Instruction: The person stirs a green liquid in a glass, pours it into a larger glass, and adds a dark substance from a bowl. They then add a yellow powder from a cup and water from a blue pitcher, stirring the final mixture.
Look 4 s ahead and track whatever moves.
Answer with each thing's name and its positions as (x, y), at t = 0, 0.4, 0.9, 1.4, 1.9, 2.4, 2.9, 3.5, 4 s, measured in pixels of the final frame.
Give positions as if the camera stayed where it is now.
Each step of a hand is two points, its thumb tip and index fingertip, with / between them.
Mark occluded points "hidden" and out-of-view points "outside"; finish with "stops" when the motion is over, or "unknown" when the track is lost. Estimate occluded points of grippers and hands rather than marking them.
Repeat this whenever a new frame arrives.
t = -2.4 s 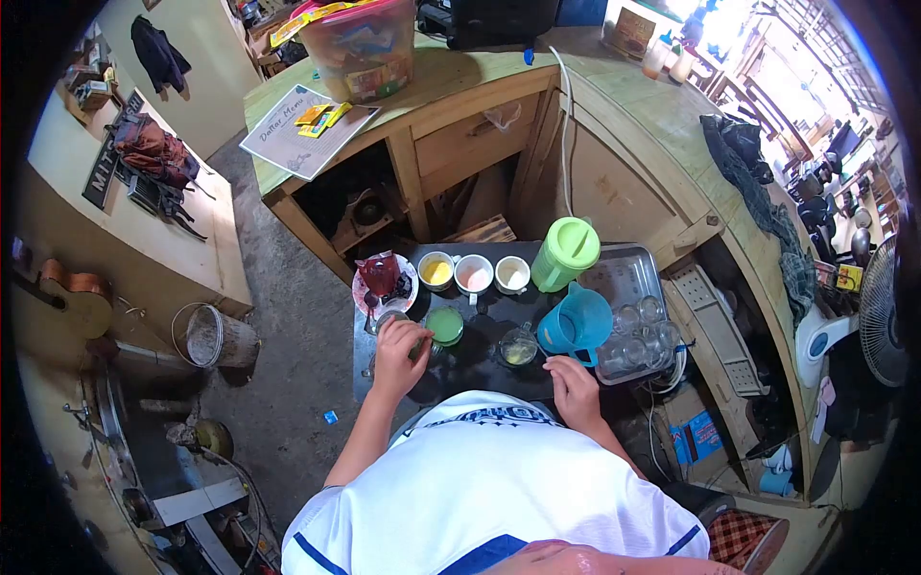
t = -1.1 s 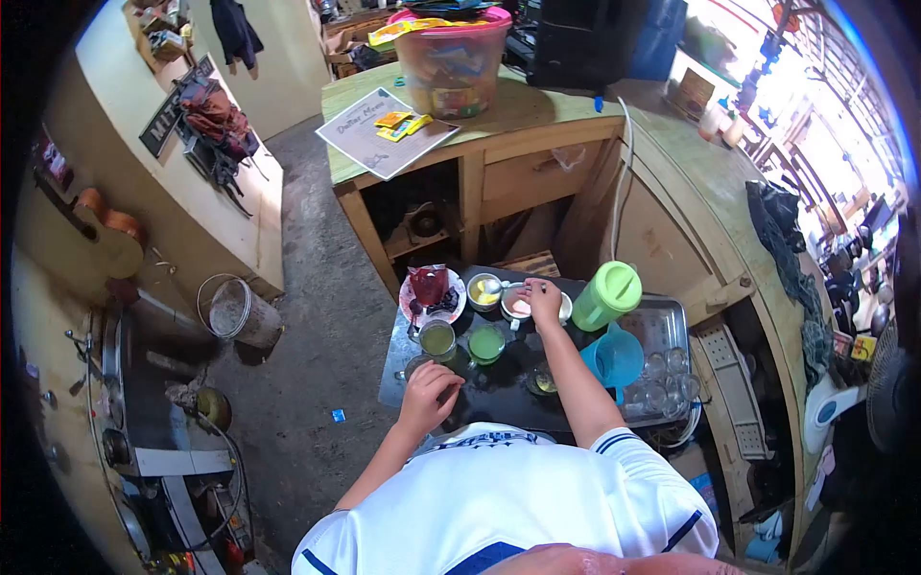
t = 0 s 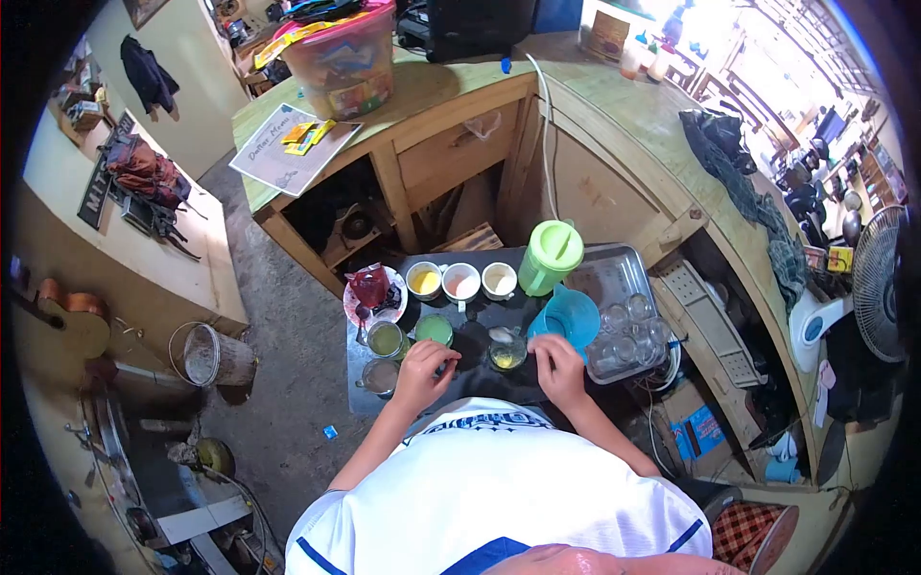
blue plastic pitcher: (567, 319) (567, 319) (567, 319) (560, 342) (536, 377) stops
metal powder spoon: (508, 338) (432, 278) stops
left hand: (453, 363)/(455, 357) (442, 381)/(443, 375) (491, 387)/(481, 345) (505, 375)/(491, 334) (500, 375)/(480, 338) (501, 374)/(480, 338) unknown
right hand: (536, 349)/(532, 348) (442, 277)/(443, 271) (590, 335)/(620, 322) (575, 348)/(586, 326) (530, 387)/(543, 336) (527, 385)/(541, 335) (530, 385)/(542, 338) (530, 385)/(543, 337) (538, 388)/(549, 343)

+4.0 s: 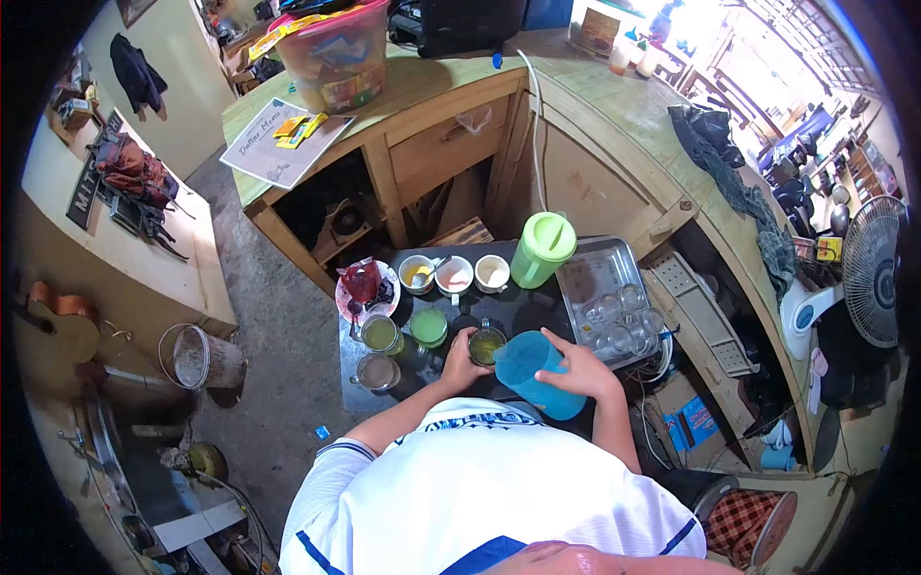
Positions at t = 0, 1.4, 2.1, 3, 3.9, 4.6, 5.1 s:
blue plastic pitcher: (537, 372) (551, 309) stops
metal stirring spoon: (354, 318) (354, 315) hidden (331, 314) hidden (500, 338) (487, 347)
left hand: (496, 368)/(474, 330) (355, 321)/(350, 335) (422, 281)/(410, 257) (326, 317)/(319, 323) (413, 314)/(404, 313) (463, 366)/(455, 319) (476, 375)/(470, 332)
right hand: (537, 378)/(545, 332) (569, 313)/(601, 284) (572, 314)/(596, 291) (562, 296)/(584, 272) (484, 327)/(484, 294) (520, 333)/(521, 324) (490, 351)/(489, 347)

